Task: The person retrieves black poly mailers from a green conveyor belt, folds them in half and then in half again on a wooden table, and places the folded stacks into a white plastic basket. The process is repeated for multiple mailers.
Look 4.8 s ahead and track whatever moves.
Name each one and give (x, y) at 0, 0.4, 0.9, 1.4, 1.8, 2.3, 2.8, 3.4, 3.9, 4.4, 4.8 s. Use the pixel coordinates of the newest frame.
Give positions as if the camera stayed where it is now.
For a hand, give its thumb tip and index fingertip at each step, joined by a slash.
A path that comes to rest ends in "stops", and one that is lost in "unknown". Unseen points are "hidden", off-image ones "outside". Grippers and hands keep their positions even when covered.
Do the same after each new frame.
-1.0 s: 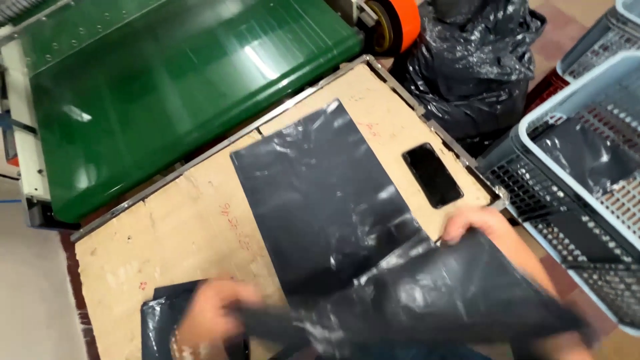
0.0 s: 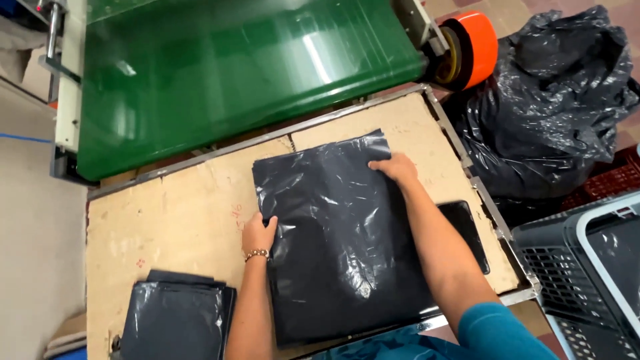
black poly mailers: (342, 240) (344, 238) (333, 244) (332, 253) (351, 271) (376, 254) (314, 294) (162, 336) (162, 323) hidden hidden
stack of folded black mailers: (178, 320) (178, 320) (178, 320) (178, 320) (178, 320) (178, 320) (178, 320) (178, 320) (178, 320) (172, 335) (336, 311)
left hand: (275, 217)/(265, 225) (243, 196)/(236, 192) (263, 260)/(264, 255) (293, 324)/(287, 304) (352, 303)/(347, 303) (336, 232)/(317, 231) (244, 342)/(236, 336) (130, 324)/(102, 323) (160, 316)/(135, 299) (172, 296)/(161, 279) (339, 331)/(284, 272)
right hand: (369, 165)/(385, 160) (366, 174)/(367, 163) (404, 227)/(399, 222) (398, 276)/(387, 260) (360, 335)/(349, 324) (405, 274)/(401, 279) (330, 287)/(331, 273) (198, 351)/(196, 317) outside/(163, 337) (183, 345)/(190, 289) (391, 328)/(399, 325)

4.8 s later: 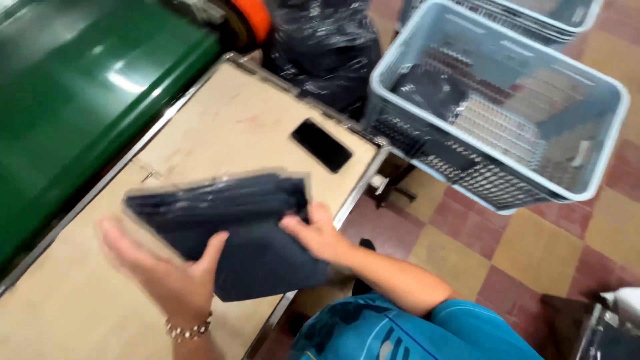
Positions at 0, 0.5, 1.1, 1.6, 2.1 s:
stack of folded black mailers: (235, 235) (446, 72) (423, 106) (412, 101) hidden
left hand: (228, 233)/(140, 214) (384, 120)/(385, 121) (349, 179)/(354, 180) (139, 336)/(158, 251) outside
right hand: (287, 218)/(295, 214) (479, 71)/(475, 75) (447, 115)/(455, 121) (303, 144)/(255, 156) (201, 238)/(153, 255)

